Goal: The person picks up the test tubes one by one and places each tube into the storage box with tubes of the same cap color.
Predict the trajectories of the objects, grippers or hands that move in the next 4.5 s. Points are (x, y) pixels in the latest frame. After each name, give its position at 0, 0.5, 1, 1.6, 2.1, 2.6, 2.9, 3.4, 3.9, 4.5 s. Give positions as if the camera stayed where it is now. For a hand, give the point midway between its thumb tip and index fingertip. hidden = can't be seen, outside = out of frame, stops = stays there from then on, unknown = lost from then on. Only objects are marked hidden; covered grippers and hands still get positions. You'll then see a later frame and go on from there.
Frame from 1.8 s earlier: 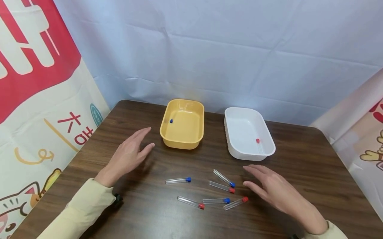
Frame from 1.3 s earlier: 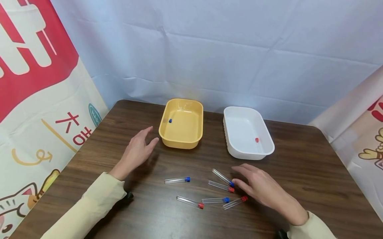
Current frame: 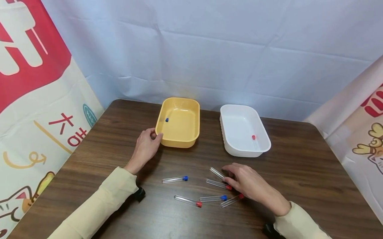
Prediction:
yellow plastic storage box: (178, 123) (178, 123) (178, 124) (176, 128) (172, 130) (168, 133) (167, 135) (165, 137) (162, 136) (160, 138)
left hand: (163, 131) (164, 132) (160, 131) (154, 131) (147, 128) (141, 126) (141, 124) (140, 123) (141, 121) (141, 119)

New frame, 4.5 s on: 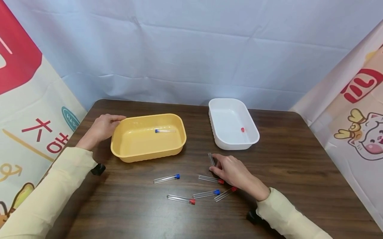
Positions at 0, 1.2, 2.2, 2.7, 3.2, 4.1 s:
left hand: (127, 119) (123, 130) (126, 142) stops

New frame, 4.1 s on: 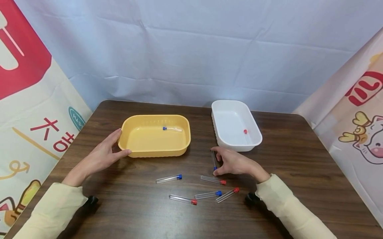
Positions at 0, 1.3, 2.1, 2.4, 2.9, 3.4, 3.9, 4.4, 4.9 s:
clear test tube with blue cap: (214, 161) (198, 137) (169, 126) (161, 130) (157, 138) stops
right hand: (217, 161) (199, 140) (170, 127) (164, 132) (160, 130) (165, 127) (173, 126) (184, 138) (189, 159)

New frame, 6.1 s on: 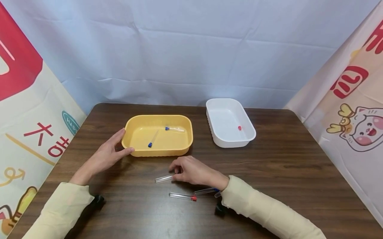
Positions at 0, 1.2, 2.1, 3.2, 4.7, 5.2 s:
clear test tube with blue cap: (168, 178) (176, 177) (180, 177) (180, 176) (181, 176) (179, 172)
right hand: (174, 175) (180, 177) (183, 171) (182, 175) (184, 176) (182, 173)

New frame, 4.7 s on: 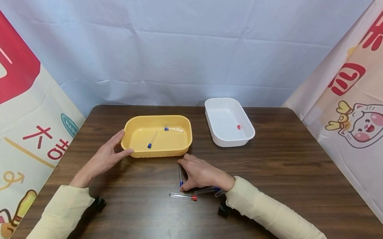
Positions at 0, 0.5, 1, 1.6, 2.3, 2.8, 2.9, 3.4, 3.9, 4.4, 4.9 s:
clear test tube with blue cap: (181, 176) (179, 172) (173, 167) (169, 143) (160, 129) (152, 128) (150, 129) (147, 130) (146, 132) (146, 136) (146, 136)
right hand: (184, 176) (182, 173) (176, 168) (173, 146) (165, 134) (154, 132) (153, 134) (150, 136) (149, 135) (151, 131) (156, 129)

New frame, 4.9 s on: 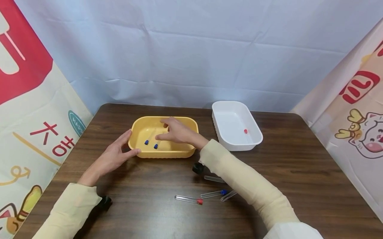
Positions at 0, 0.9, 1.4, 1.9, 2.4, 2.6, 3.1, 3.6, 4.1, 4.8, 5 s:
clear test tube with blue cap: (214, 194) (214, 194) (214, 194) (214, 194) (214, 194) (214, 194) (214, 194) (215, 195) (212, 193) (202, 189) (199, 188)
right hand: (162, 130) (187, 141) (203, 155) (212, 165) (218, 171) (219, 176) (220, 187) (220, 192) (217, 193) (207, 190) (204, 190)

